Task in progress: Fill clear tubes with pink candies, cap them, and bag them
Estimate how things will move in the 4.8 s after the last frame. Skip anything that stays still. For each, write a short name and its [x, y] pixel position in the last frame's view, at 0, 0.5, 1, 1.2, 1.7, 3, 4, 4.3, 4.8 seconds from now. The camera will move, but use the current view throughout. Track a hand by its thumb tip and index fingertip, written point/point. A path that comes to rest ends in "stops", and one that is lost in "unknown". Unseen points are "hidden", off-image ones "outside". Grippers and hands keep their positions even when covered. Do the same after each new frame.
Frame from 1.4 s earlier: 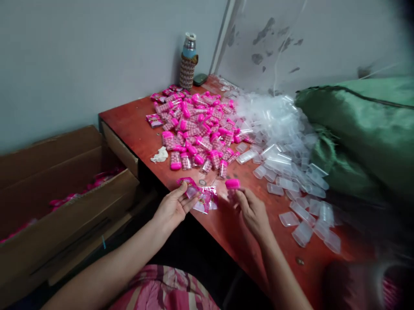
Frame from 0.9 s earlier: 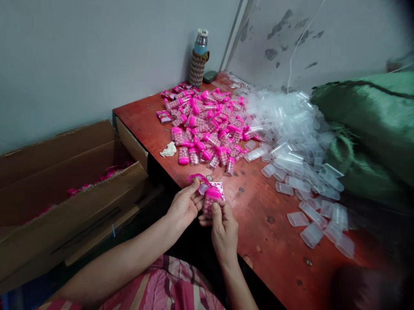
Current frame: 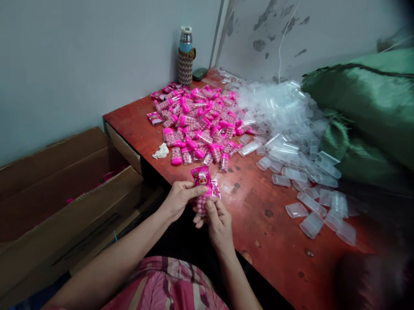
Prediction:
pink-capped candy tube: [202, 200] [205, 199] [202, 196] [202, 191] [97, 151] hidden hidden hidden hidden
pink printed candy bag: [201, 179] [203, 178] [200, 181] [202, 185] [97, 151] hidden hidden hidden hidden
pink-capped candy tube: [224, 162] [224, 162] [224, 162] [224, 162] [224, 162] [224, 162] [231, 186] [231, 190] [210, 202]
pink printed candy bag: hidden hidden hidden hidden hidden [205, 189] [194, 181] [192, 181] [197, 180]
left hand: [207, 188]/[204, 195] [210, 189]/[208, 195] [206, 191]/[205, 196] [206, 197]/[205, 201] [126, 163]/[144, 156] [204, 190]/[205, 194] [191, 183]/[191, 182] [190, 180]/[191, 180] [195, 178]/[196, 179]
right hand: [208, 201]/[203, 203] [209, 202]/[206, 200] [208, 205]/[208, 197] [205, 204]/[209, 200] [210, 197]/[211, 198] [214, 184]/[215, 179] [235, 194]/[238, 194] [228, 196]/[234, 184] [210, 208]/[206, 210]

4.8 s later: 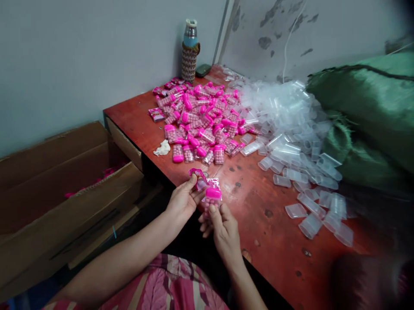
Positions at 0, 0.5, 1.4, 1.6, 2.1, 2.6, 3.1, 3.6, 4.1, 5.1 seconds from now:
pink-capped candy tube: [212, 201] [209, 200] [209, 197] [209, 193] [106, 163] hidden hidden hidden hidden hidden
pink printed candy bag: [199, 178] [206, 179] [207, 183] [208, 187] [105, 162] hidden hidden hidden hidden hidden
pink-capped candy tube: [219, 154] [219, 154] [219, 154] [219, 154] [219, 154] [219, 154] [219, 154] [219, 154] [209, 194] [211, 194]
pink printed candy bag: hidden hidden hidden hidden hidden [213, 188] [208, 186] [192, 182] [195, 175] [206, 175]
left hand: [197, 177]/[198, 177] [203, 180]/[206, 189] [210, 191]/[207, 199] [215, 200]/[214, 207] [192, 182]/[190, 166] [208, 193]/[214, 184] [202, 186]/[208, 185] [194, 181]/[193, 185] [191, 172]/[192, 173] [214, 184]/[211, 185]
right hand: [212, 207]/[207, 209] [208, 203]/[204, 207] [212, 208]/[211, 200] [213, 205]/[214, 202] [230, 202]/[226, 204] [222, 193]/[226, 185] [211, 182]/[213, 174] [218, 156]/[221, 155] [209, 201]/[208, 198] [209, 202]/[209, 199]

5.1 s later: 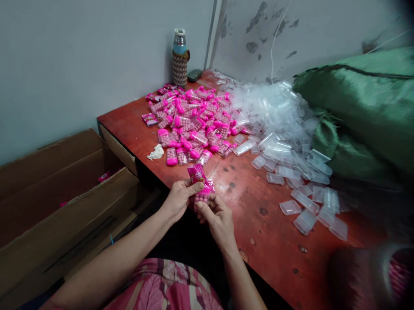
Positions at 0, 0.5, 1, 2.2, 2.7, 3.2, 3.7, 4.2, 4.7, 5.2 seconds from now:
pink-capped candy tube: [202, 195] [203, 196] [200, 197] [200, 192] [201, 196] [198, 199] [207, 197] [236, 199] stops
pink printed candy bag: [197, 176] [199, 177] [196, 177] [187, 174] [192, 177] [191, 181] [181, 168] [207, 193] [220, 207] [205, 202]
left hand: [204, 184]/[203, 186] [205, 188]/[204, 190] [203, 187]/[202, 191] [194, 181]/[196, 182] [200, 186]/[200, 189] [198, 190]/[202, 194] [187, 174]/[191, 176] [210, 196]/[213, 205] [209, 218]/[210, 220] [204, 200]/[203, 203]
right hand: [201, 202]/[201, 200] [202, 203]/[202, 199] [196, 206]/[212, 186] [200, 202]/[201, 196] [199, 206]/[200, 206] [199, 209]/[198, 211] [208, 208]/[208, 209] [240, 203]/[245, 194] [221, 194]/[225, 189] [233, 203]/[244, 196]

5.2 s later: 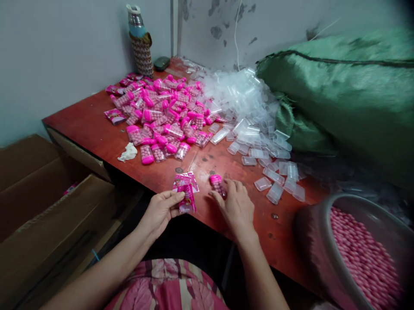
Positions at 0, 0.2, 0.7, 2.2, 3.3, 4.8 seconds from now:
pink-capped candy tube: [217, 184] [219, 184] [195, 201] [192, 197] [187, 196] hidden
pink printed candy bag: [186, 195] [179, 185] [179, 180] [188, 177] [184, 179] hidden
left hand: [185, 194]/[184, 197] [177, 184]/[178, 186] [176, 180]/[178, 183] [190, 188]/[192, 195] [189, 191]/[190, 196] [178, 193]/[178, 177]
right hand: [214, 191]/[223, 182] [219, 189]/[221, 187] [200, 206]/[193, 206] [199, 201]/[189, 202] [193, 207]/[192, 196] [204, 197]/[200, 200]

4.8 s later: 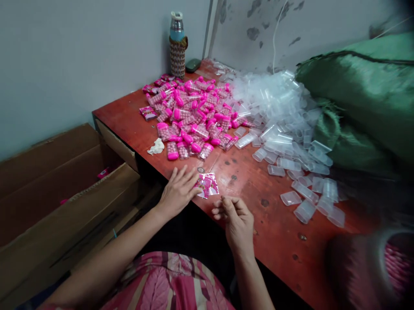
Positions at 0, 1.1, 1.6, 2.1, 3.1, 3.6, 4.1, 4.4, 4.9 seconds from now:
pink-capped candy tube: [206, 152] hidden hidden hidden [216, 152] [199, 177] [185, 183] [188, 180] [193, 184]
pink printed candy bag: [203, 184] hidden hidden [116, 306] [175, 175] [173, 167] [175, 167] [178, 163] [187, 163]
left hand: [200, 191]/[202, 176] [161, 200]/[169, 199] unknown
right hand: [227, 200]/[221, 202] [148, 182]/[152, 173] unknown

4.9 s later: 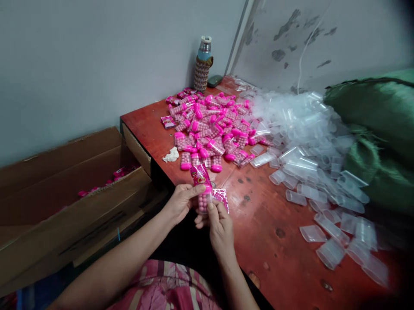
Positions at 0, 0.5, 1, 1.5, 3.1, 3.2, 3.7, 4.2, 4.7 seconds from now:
pink-capped candy tube: [204, 199] [206, 196] [141, 164] hidden hidden hidden hidden hidden hidden
pink printed candy bag: [201, 177] [203, 183] [138, 163] hidden hidden hidden hidden hidden hidden
pink-capped candy tube: [216, 163] [216, 163] [216, 163] [216, 163] [216, 163] [216, 163] [221, 169] [209, 204] [208, 200]
pink printed candy bag: hidden hidden hidden [198, 187] [200, 185] [199, 185] [188, 182] [192, 179] [200, 179]
left hand: [205, 186]/[205, 195] [208, 196]/[207, 202] [146, 172]/[158, 172] [190, 194]/[193, 181] [199, 190]/[201, 192] [198, 190]/[200, 197] [189, 185]/[189, 188] [191, 181]/[192, 181] [201, 183]/[204, 190]
right hand: [210, 204]/[204, 203] [212, 206]/[212, 199] [216, 207]/[217, 199] [198, 204]/[207, 185] [207, 184]/[209, 176] [209, 180]/[207, 175] [224, 168]/[217, 163] [213, 204]/[206, 205] [212, 201]/[206, 200]

